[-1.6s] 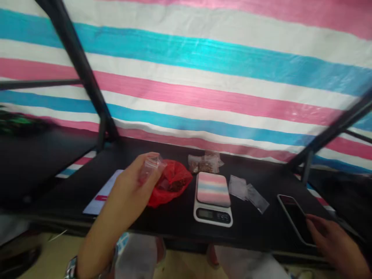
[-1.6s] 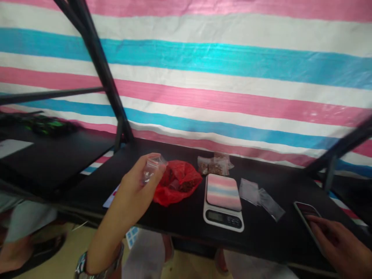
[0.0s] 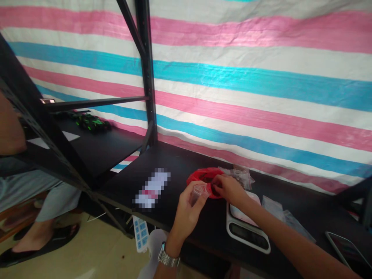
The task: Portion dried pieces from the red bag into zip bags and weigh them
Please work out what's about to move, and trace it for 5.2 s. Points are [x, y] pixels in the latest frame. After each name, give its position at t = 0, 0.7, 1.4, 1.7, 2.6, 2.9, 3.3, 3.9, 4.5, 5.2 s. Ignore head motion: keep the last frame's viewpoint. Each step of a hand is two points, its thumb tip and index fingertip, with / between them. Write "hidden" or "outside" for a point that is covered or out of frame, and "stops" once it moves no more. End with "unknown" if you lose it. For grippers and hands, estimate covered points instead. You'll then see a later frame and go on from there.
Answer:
small clear zip bag: [199, 192] hidden hidden [194, 192] [194, 190] [187, 214] [198, 206] [195, 191] [199, 186] [198, 188]

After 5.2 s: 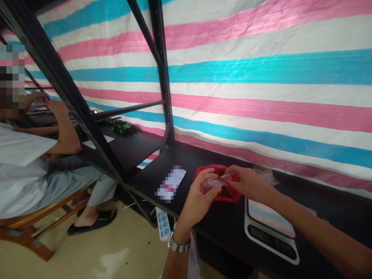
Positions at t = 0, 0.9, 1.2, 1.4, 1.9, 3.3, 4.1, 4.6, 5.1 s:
small clear zip bag: [212, 184] [193, 195] [196, 191] [197, 195] [201, 195] [230, 211] [222, 201] [212, 199] [210, 200]
small clear scoop cup: [225, 179] [212, 178] hidden hidden hidden [221, 183] [228, 182] [220, 181] [223, 181]
left hand: [222, 188]/[215, 171] [201, 185]/[192, 170] [204, 181]/[191, 172] [206, 176]/[193, 169] [208, 174]/[203, 169] [240, 210]/[241, 210] [229, 196]/[230, 198] [216, 181]/[214, 183] [213, 180]/[211, 182]
right hand: [226, 177]/[225, 176] [216, 175]/[215, 172] [213, 176]/[213, 173] [211, 176]/[210, 173] [214, 177]/[212, 176] [222, 179]/[224, 181] [231, 180]/[229, 178] [221, 183]/[219, 181] [226, 180]/[225, 182]

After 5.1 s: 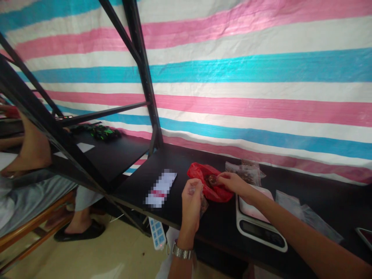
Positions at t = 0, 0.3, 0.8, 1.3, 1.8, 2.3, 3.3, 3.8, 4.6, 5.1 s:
small clear zip bag: [201, 201] [191, 204] [200, 194] [222, 187] [219, 188] [207, 196] [214, 225] [217, 239] [203, 213] [208, 222]
red plastic bag of dried pieces: [210, 182] [210, 182] [210, 182] [210, 182] [210, 182] [210, 182] [210, 182] [210, 182] [211, 190] [210, 188]
small clear scoop cup: [213, 180] [220, 180] [222, 177] [229, 178] [224, 180] [216, 180] [208, 190] [204, 195] hidden hidden
left hand: [203, 180]/[201, 183] [198, 185]/[198, 190] [193, 179]/[194, 170] [232, 189]/[212, 164] [228, 192]/[216, 167] [218, 195]/[215, 184] unknown
right hand: [216, 179]/[215, 181] [224, 179]/[222, 180] [226, 177]/[225, 177] [235, 181]/[232, 178] [229, 185]/[223, 180] [219, 185]/[216, 178] [218, 195]/[214, 191] [207, 195]/[204, 192] [229, 192]/[226, 189] [226, 199]/[223, 194]

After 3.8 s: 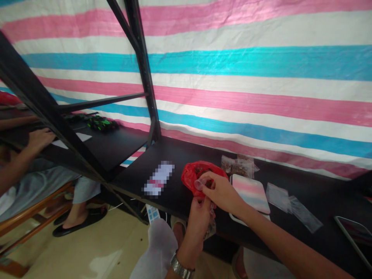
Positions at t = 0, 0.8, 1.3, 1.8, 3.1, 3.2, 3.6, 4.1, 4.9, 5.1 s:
small clear zip bag: [210, 223] [199, 201] [202, 209] [204, 206] hidden hidden [200, 208] [198, 209] [174, 196] [187, 194]
small clear scoop cup: [199, 184] hidden hidden hidden hidden hidden hidden hidden [211, 176] [211, 176]
left hand: [212, 187]/[206, 199] [208, 188]/[193, 189] [207, 185]/[193, 181] [205, 182]/[196, 176] [202, 188]/[187, 177] [203, 188]/[187, 177] [200, 189]/[188, 175] [200, 188]/[191, 176] [162, 184]/[161, 179] [174, 185]/[176, 175]
right hand: [203, 185]/[200, 182] [223, 183]/[221, 180] [221, 189]/[218, 185] [216, 187]/[214, 186] [214, 183]/[211, 179] [214, 185]/[210, 180] [212, 192]/[209, 188] [210, 187]/[209, 184] [211, 174]/[211, 176] [212, 173]/[211, 174]

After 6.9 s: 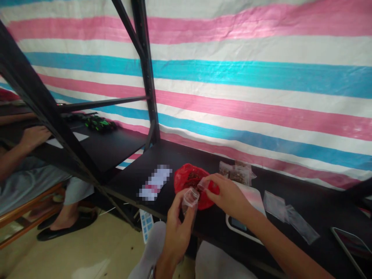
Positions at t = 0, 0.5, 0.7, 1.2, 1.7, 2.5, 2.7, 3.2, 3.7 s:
small clear zip bag: [190, 201] [189, 212] [191, 209] [186, 206] [192, 197] [195, 200] [189, 204] [186, 202] [182, 199]
small clear scoop cup: [203, 184] [197, 187] [194, 191] [200, 191] [207, 180] [204, 184] [202, 189] [197, 193] [197, 191]
left hand: [193, 200]/[192, 191] [189, 207]/[187, 199] [191, 206]/[188, 198] [184, 201]/[181, 195] [195, 195]/[190, 189] [198, 202]/[193, 188] [191, 203]/[183, 194] [187, 200]/[181, 193] [183, 195]/[178, 191]
right hand: [208, 189]/[202, 185] [201, 187]/[198, 182] [200, 194]/[196, 190] [202, 194]/[199, 193] [210, 180]/[208, 179] [209, 189]/[204, 182] [205, 190]/[202, 188] [200, 196]/[198, 193] [200, 190]/[200, 190]

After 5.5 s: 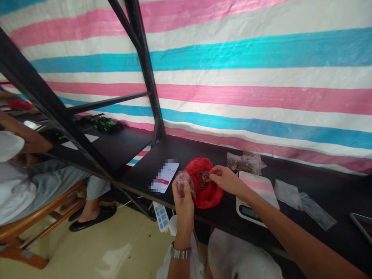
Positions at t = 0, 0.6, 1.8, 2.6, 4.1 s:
small clear zip bag: [184, 185] [203, 188] [213, 204] [292, 205] [264, 185]
left hand: [185, 181]/[182, 174] [202, 191]/[198, 179] [217, 202]/[206, 186] [246, 202]/[242, 190] [231, 170]/[240, 174]
right hand: [210, 176]/[209, 177] [212, 186]/[207, 181] [228, 200]/[222, 201] [312, 194]/[297, 200] [301, 176]/[291, 178]

